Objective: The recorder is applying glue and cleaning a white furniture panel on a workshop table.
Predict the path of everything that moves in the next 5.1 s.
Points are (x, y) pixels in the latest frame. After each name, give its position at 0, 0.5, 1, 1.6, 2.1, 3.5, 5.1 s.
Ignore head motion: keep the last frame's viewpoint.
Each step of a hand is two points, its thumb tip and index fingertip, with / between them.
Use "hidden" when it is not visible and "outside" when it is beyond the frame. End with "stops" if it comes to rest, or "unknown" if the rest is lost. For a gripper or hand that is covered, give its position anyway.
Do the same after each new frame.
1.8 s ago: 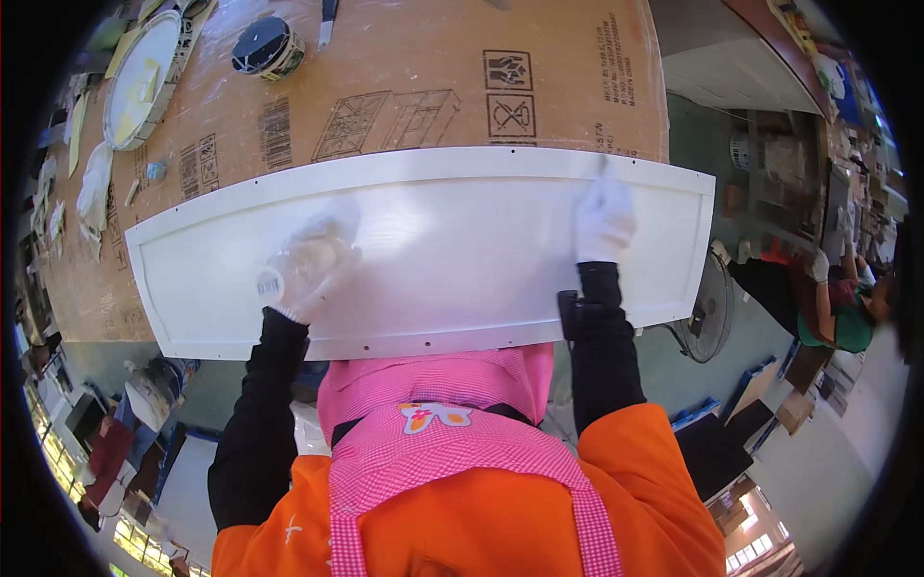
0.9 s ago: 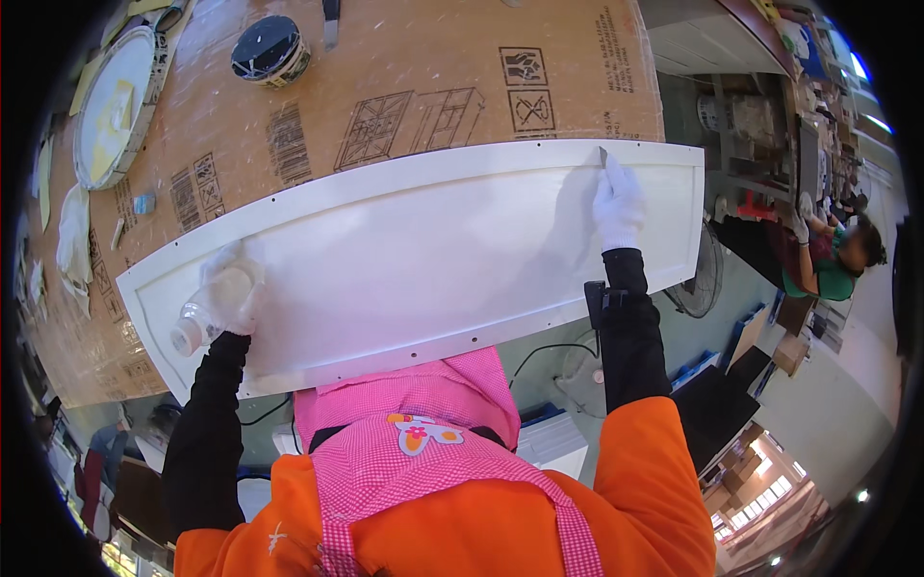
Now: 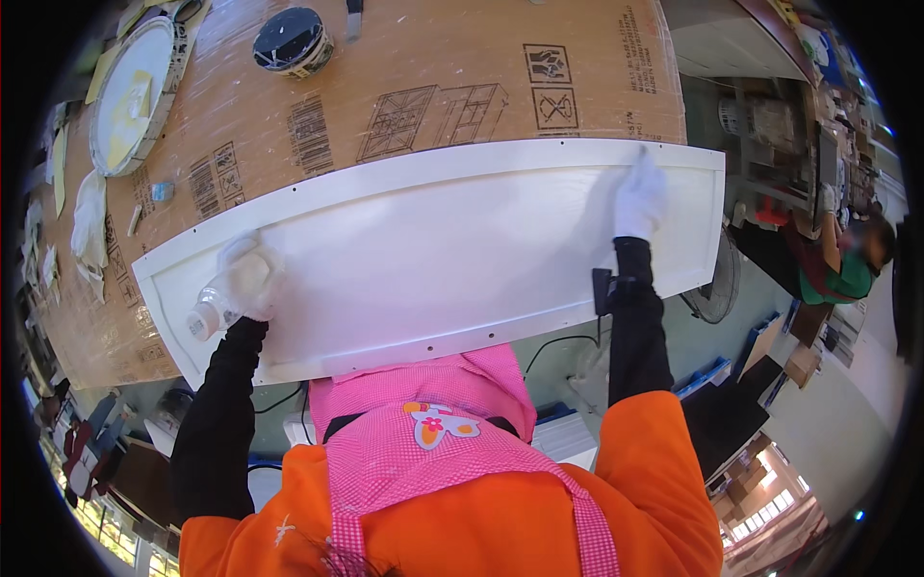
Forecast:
clear plastic bottle with white cap: (227, 297) (232, 293) (237, 285) (213, 293) (130, 307) (146, 274) (143, 277)
small folded piece of sandpaper: (642, 153) (664, 159) (640, 152) (519, 152) (460, 154) (169, 239) hidden
left hand: (281, 270)/(249, 241) (286, 268)/(251, 240) (288, 262)/(256, 234) (253, 299)/(233, 260) (158, 282)/(142, 270) (165, 279)/(149, 269) (158, 282)/(144, 271)
right hand: (622, 169)/(630, 155) (626, 167)/(638, 156) (609, 168)/(619, 148) (493, 175)/(507, 151) (442, 174)/(457, 154) (185, 254)/(166, 239) (175, 257)/(154, 247)

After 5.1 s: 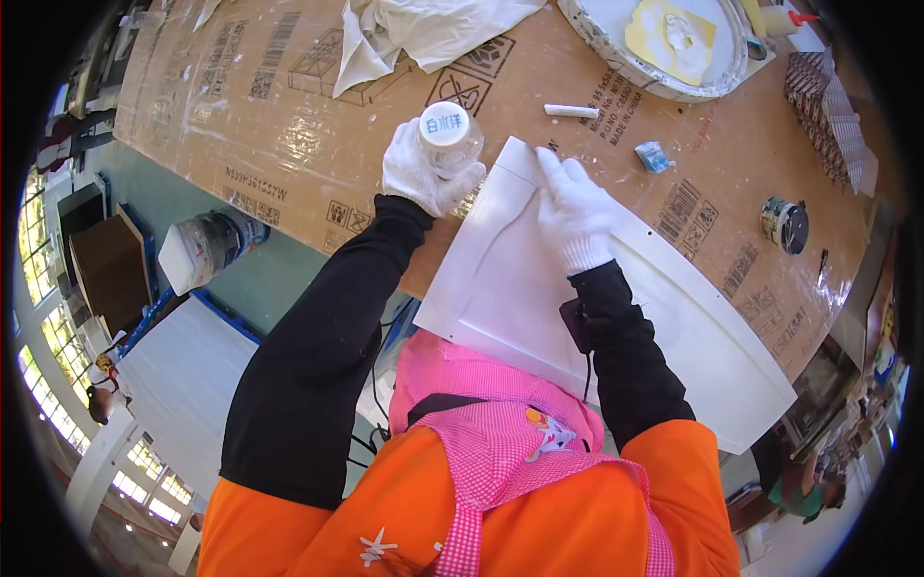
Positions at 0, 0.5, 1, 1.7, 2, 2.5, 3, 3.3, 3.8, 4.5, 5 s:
clear plastic bottle with white cap: (449, 137) (451, 138) (458, 142) (467, 142) stops
small folded piece of sandpaper: hidden (547, 145) (641, 221) (550, 181) (505, 165) hidden hidden hidden (516, 167) (543, 174) (524, 167)
right hand: (548, 185)/(537, 148) (536, 174)/(543, 149) (626, 225)/(637, 207) (530, 184)/(513, 152) (539, 183)/(515, 151) (536, 167)/(527, 135) (518, 160)/(511, 137) (524, 153)/(516, 135) (550, 190)/(521, 159) (569, 202)/(540, 170) (575, 180)/(531, 165)

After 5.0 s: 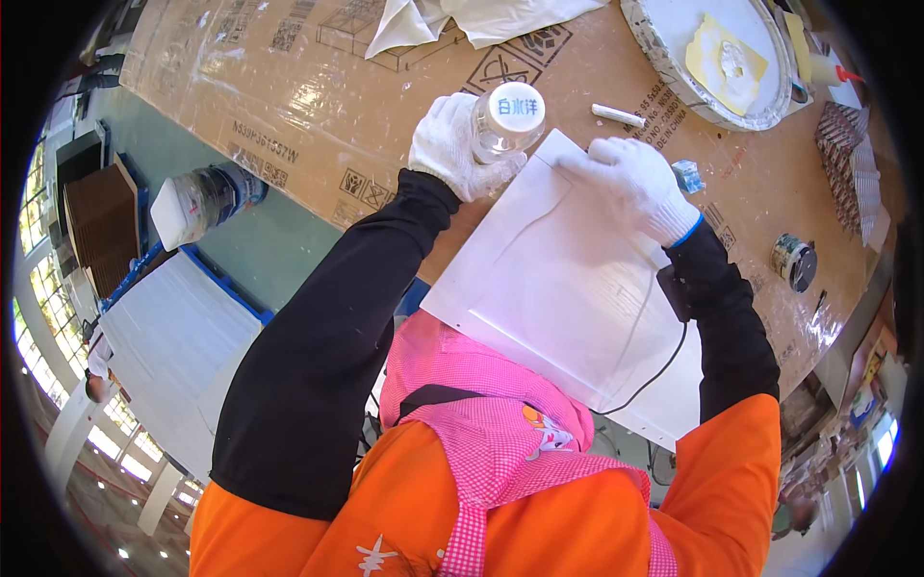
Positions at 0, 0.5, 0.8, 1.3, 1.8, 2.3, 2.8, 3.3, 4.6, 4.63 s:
clear plastic bottle with white cap: (505, 123) (518, 119) (525, 118) (531, 112) (528, 112) (533, 111) (532, 112) (529, 113) stops
right hand: (606, 185)/(565, 162) (595, 168)/(557, 157) (592, 163)/(556, 151) (604, 161)/(567, 157) (593, 155)/(553, 155) (608, 164)/(570, 168) (574, 153)/(549, 143) (573, 152)/(549, 143) (592, 158)/(560, 151) (594, 159)/(564, 154)

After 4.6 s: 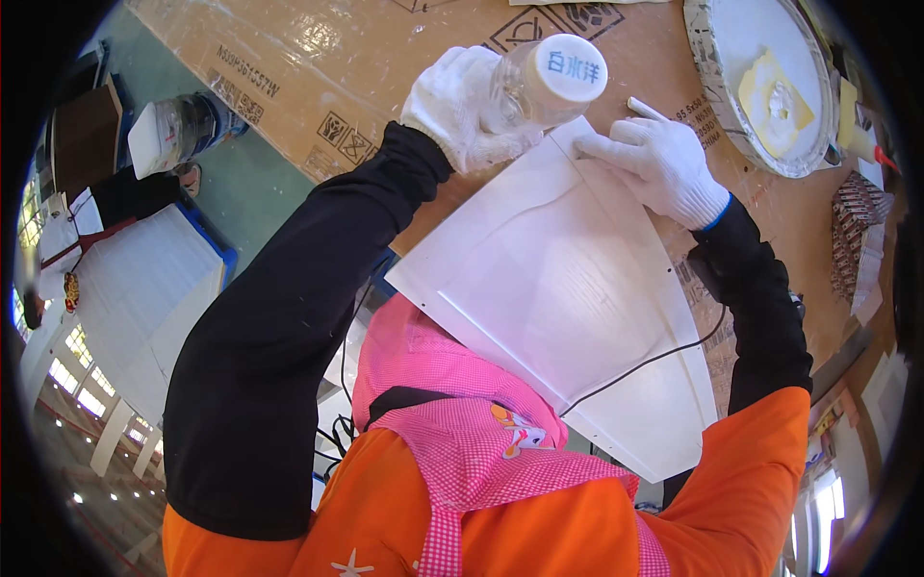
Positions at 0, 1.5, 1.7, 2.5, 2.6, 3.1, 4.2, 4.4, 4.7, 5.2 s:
clear plastic bottle with white cap: (546, 84) (542, 87) (541, 88) (538, 85) (540, 87) (536, 84) (530, 86) (526, 85) (521, 86) (522, 114)
small folded piece of sandpaper: hidden hidden hidden hidden hidden hidden hidden (573, 164) (613, 188) (610, 156)
left hand: (535, 134)/(510, 86) (524, 141)/(506, 64) (523, 142)/(507, 67) (529, 139)/(507, 86) (529, 138)/(507, 86) (528, 136)/(509, 84) (529, 138)/(504, 84) (532, 138)/(505, 85) (528, 137)/(512, 85) (528, 145)/(519, 78)
right hand: (610, 154)/(579, 141) (606, 160)/(574, 146) (609, 165)/(581, 153) (601, 160)/(572, 147) (600, 160)/(572, 145) (596, 151)/(567, 140) (600, 157)/(569, 136) (615, 174)/(581, 154) (622, 219)/(620, 189) (594, 174)/(610, 153)

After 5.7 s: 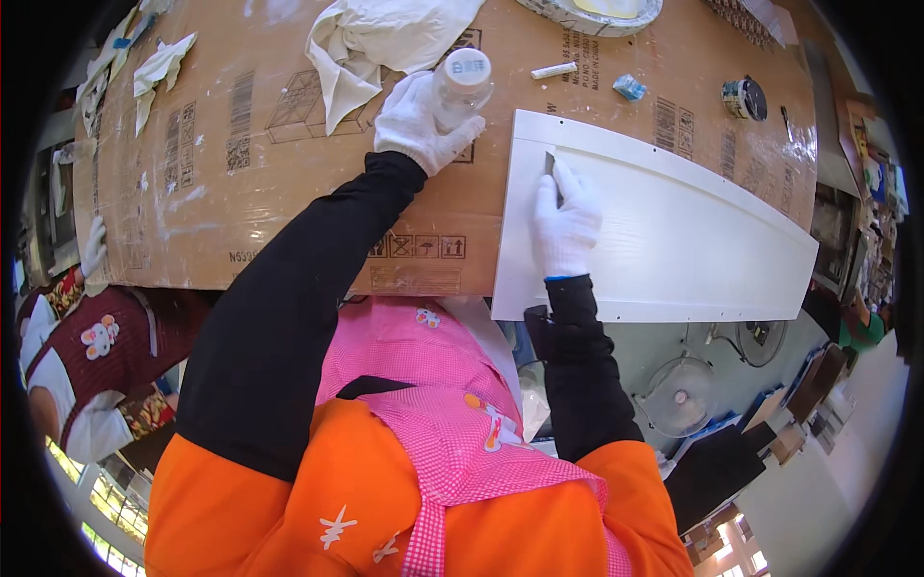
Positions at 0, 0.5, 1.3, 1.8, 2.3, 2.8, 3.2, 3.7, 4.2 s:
clear plastic bottle with white cap: (459, 87) (463, 90) (466, 105) (460, 110) (457, 111) (456, 103) (456, 100) (461, 94) (463, 88)
small folded piece of sandpaper: (550, 163) (547, 160) (542, 155) (537, 169) (553, 147) (540, 170) (531, 189) hidden hidden
right hand: (550, 182)/(558, 161) (523, 173)/(531, 151) (543, 180)/(544, 150) (569, 181)/(551, 155) (578, 176)/(560, 149) (566, 190)/(545, 171) (558, 220)/(533, 196) (553, 252)/(527, 237) (546, 254)/(509, 244)

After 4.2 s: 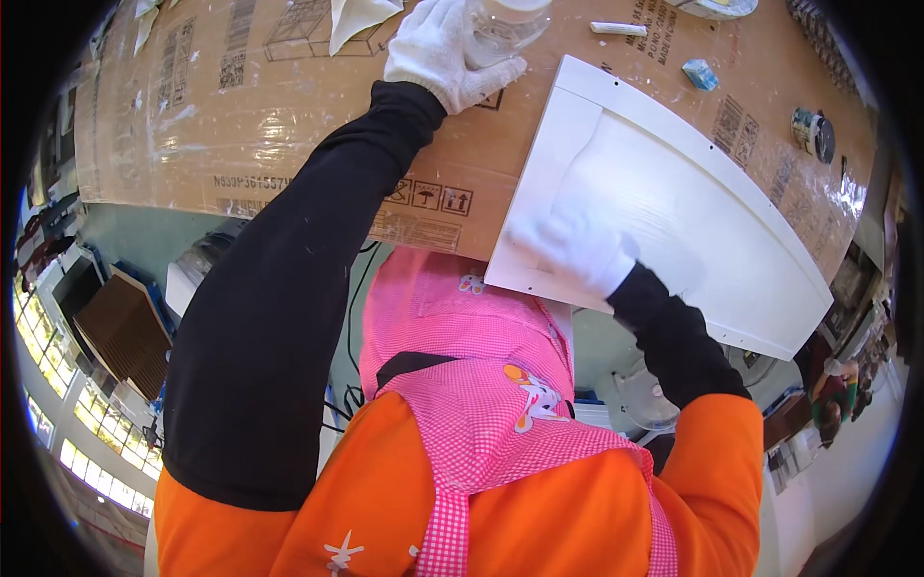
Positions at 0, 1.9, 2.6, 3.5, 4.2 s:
clear plastic bottle with white cap: (505, 20) (500, 37) (501, 38) hidden (498, 38)
left hand: (511, 66)/(483, 7) (515, 59)/outside (518, 61)/outside unknown
right hand: (561, 225)/(523, 205) (572, 248)/(547, 225) (575, 242)/(567, 224) (574, 254)/(557, 231) (571, 252)/(557, 232)

